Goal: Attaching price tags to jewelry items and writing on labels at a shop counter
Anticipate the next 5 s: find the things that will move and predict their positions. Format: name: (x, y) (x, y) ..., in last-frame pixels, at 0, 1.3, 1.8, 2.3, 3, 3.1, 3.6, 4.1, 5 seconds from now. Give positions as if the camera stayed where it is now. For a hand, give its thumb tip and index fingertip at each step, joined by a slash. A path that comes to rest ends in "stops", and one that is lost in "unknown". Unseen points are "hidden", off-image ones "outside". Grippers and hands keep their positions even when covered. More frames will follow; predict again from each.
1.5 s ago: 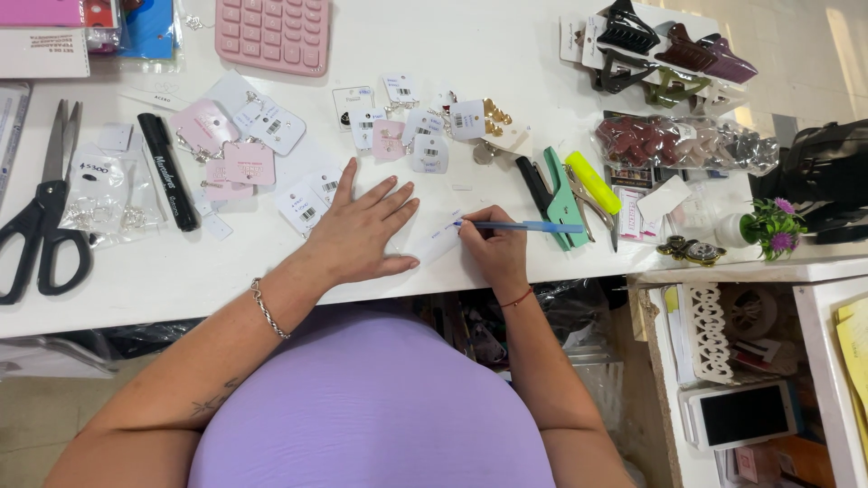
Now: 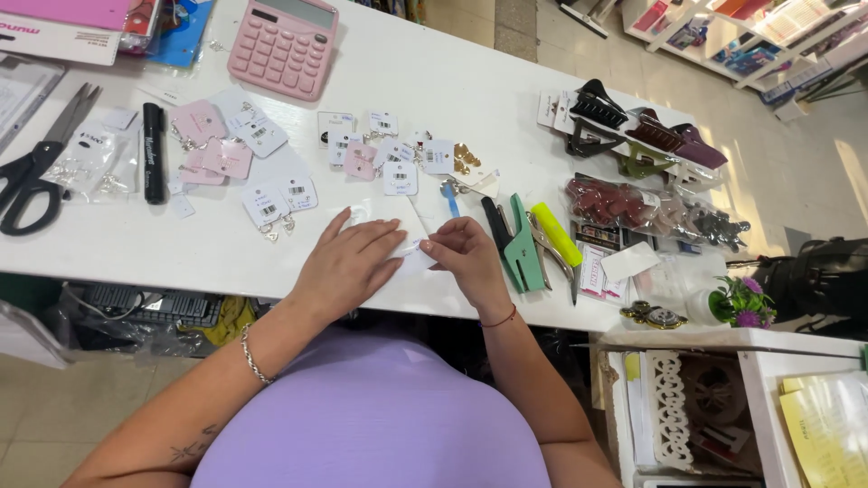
white label backing sheet: (400, 233) (373, 264) stops
pink earring card with white barcode back: (297, 191) (297, 191) (302, 206) (309, 207) (305, 162) (306, 165) (320, 181) stops
small white price sticker: hidden (384, 235) (324, 217) (327, 215) (325, 193) (327, 196) stops
left hand: (400, 262)/(403, 234) (377, 240)/(384, 230) (294, 196)/(298, 165) (303, 200)/(307, 192) (296, 164)/(315, 164) (297, 167)/(316, 168) (304, 183)/(321, 183) (302, 183)/(320, 184) (304, 189)/(319, 191)
right hand: (423, 245)/(438, 233) (389, 239)/(389, 243) (326, 224)/(331, 220) (329, 218)/(339, 215) (340, 199)/(357, 194) (338, 204)/(347, 204) stops

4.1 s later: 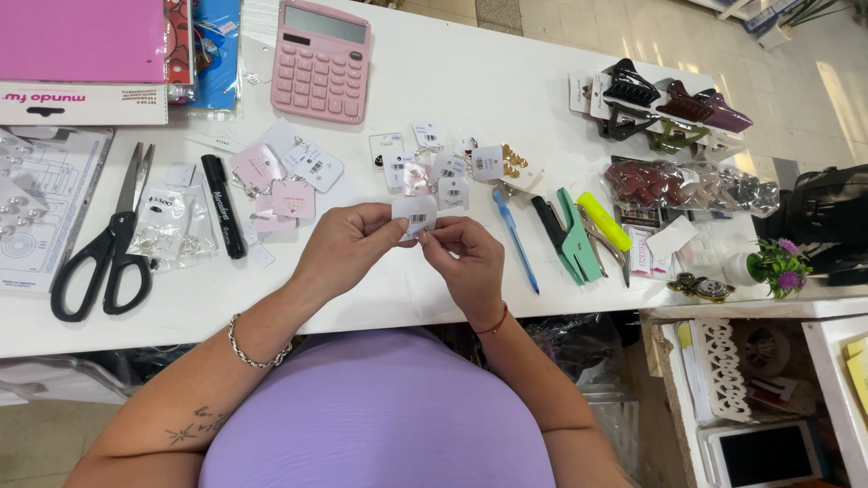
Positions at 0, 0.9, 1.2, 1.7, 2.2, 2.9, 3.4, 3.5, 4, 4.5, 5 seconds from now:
white label backing sheet: (422, 267) (422, 267) (422, 267) (422, 267) (422, 267) (442, 272) (456, 259) (457, 258) (465, 258) (447, 271) (447, 271)
small white price sticker: hidden hidden hidden hidden hidden hidden hidden hidden (462, 262) (456, 251) (444, 240)
left hand: (404, 226)/(414, 221) (402, 230)/(410, 227) (405, 229)/(411, 225) (414, 232)/(411, 228) (410, 234)/(409, 225) (409, 231)/(397, 220) (457, 278)/(460, 268) (460, 278)/(459, 270) (456, 268)/(452, 265) (453, 256)/(454, 245) (402, 216)/(404, 186)
right hand: (424, 235)/(431, 235) (422, 236)/(428, 236) (424, 235)/(430, 235) (421, 235)/(432, 234) (426, 234)/(449, 223) (471, 295)/(489, 267) (477, 284)/(486, 261) (473, 282)/(486, 262) (463, 275)/(483, 265) (461, 249)/(454, 256) (450, 244)/(449, 239)

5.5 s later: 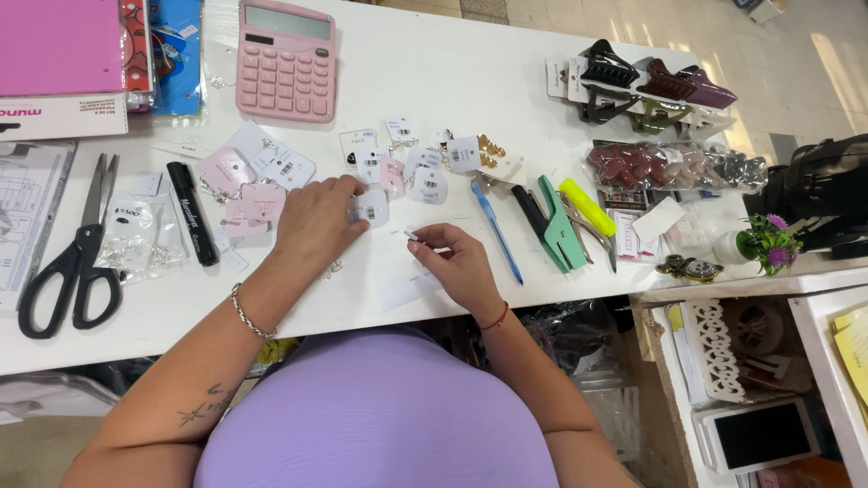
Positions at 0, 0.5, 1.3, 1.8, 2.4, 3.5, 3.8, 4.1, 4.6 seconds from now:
pink earring card with white barcode back: (370, 207) (396, 206) (409, 214) (408, 218) (410, 220) (408, 218) (406, 216) (408, 220) (409, 224)
left hand: (362, 228)/(358, 194) (380, 223)/(374, 211) (397, 239)/(394, 222) (405, 243)/(405, 227) (410, 244)/(406, 228) (406, 240)/(402, 221) (404, 240)/(399, 214) (404, 244)/(399, 219) (406, 242)/(399, 204)
right hand: (407, 247)/(414, 236) (410, 235)/(419, 226) (416, 239)/(420, 235) (414, 243)/(421, 236) (413, 243)/(423, 238) (429, 238)/(427, 239) (423, 242)/(438, 229) (432, 238)/(447, 227) (436, 239)/(435, 230)

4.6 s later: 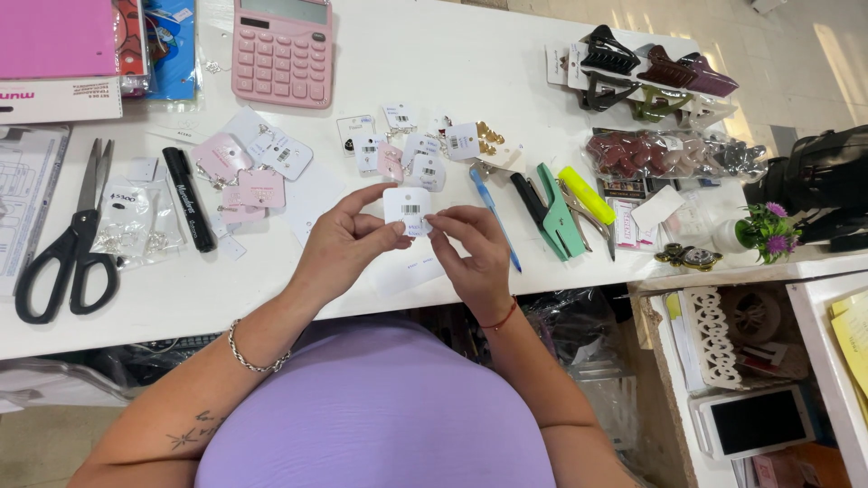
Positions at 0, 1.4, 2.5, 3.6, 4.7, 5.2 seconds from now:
pink earring card with white barcode back: (407, 210) (405, 244) (401, 244) (406, 252) (417, 213) (435, 231)
left hand: (404, 229)/(396, 191) (410, 235)/(416, 221) (405, 230)/(410, 218) (401, 247)/(408, 235) (402, 227)/(405, 219) (425, 248)/(424, 226)
right hand: (434, 226)/(433, 216) (423, 239)/(429, 217) (426, 240)/(417, 229) (436, 223)/(447, 199) (442, 229)/(453, 203) (448, 240)/(457, 212)

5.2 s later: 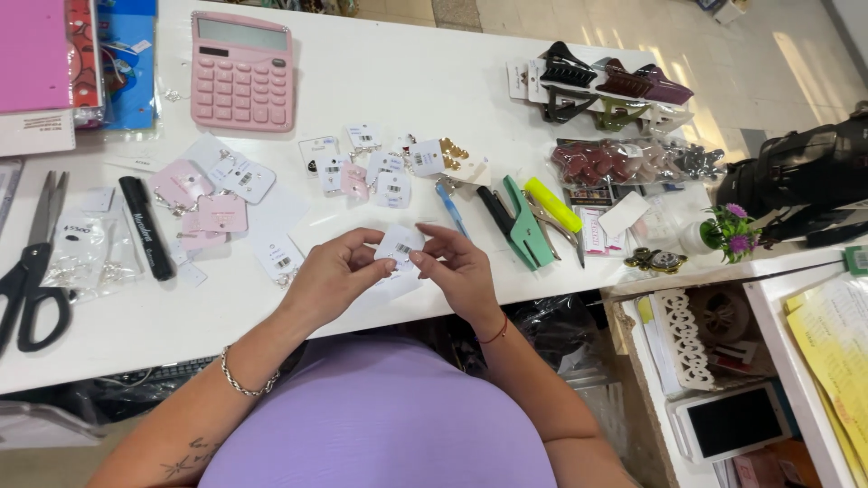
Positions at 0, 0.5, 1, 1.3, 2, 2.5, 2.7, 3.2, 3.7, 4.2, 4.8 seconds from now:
white label backing sheet: (391, 283) (391, 283) (391, 283) (402, 280) (399, 250) (404, 254) (402, 254) (404, 251) (398, 246) (409, 253) (408, 251)
pink earring card with white barcode back: (400, 248) (436, 202) (427, 193) stops
left hand: (389, 266)/(389, 243) (365, 247)/(361, 229) (311, 274)/(303, 256) (389, 302)/(383, 268) (389, 277)/(388, 268) (400, 279)/(392, 269) (399, 279)/(395, 269) (401, 279)/(395, 271) (393, 278)/(394, 269) (404, 281)/(396, 273) (404, 281)/(398, 275)
right hand: (414, 257)/(423, 228) (446, 210)/(449, 191) (427, 249)/(429, 233) (421, 283)/(424, 263) (399, 274)/(406, 249) (401, 276)/(410, 247) (404, 277)/(411, 247) (405, 275)/(411, 246) (409, 274)/(417, 247) (410, 281)/(422, 250) (412, 281)/(425, 251)

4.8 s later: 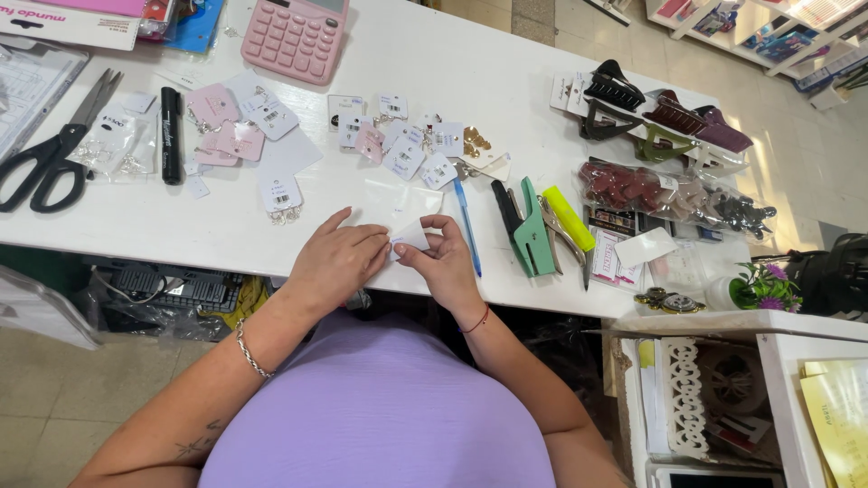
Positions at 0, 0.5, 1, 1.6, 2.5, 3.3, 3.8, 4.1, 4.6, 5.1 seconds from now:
white label backing sheet: (399, 216) (384, 207) (371, 212) stops
small white price sticker: hidden (391, 244) (374, 248) (310, 205) (219, 177) (245, 180) (228, 175) (239, 176) (217, 153) (231, 169)
left hand: (389, 246)/(384, 239) (378, 233)/(376, 233) (370, 236)/(379, 237) (287, 202)/(300, 187) (187, 167)/(207, 169) (197, 170)/(210, 164) (184, 160)/(195, 156) (191, 159)/(196, 156) (182, 140)/(192, 144) (189, 147)/(200, 148)
right hand: (397, 249)/(420, 226) (397, 251)/(423, 217) (376, 251)/(373, 237) (313, 206)/(317, 199) (249, 176)/(267, 166) (236, 186)/(256, 186) (224, 177)/(241, 181) (233, 179)/(250, 185) (250, 166)/(265, 177) (226, 172)/(244, 170)

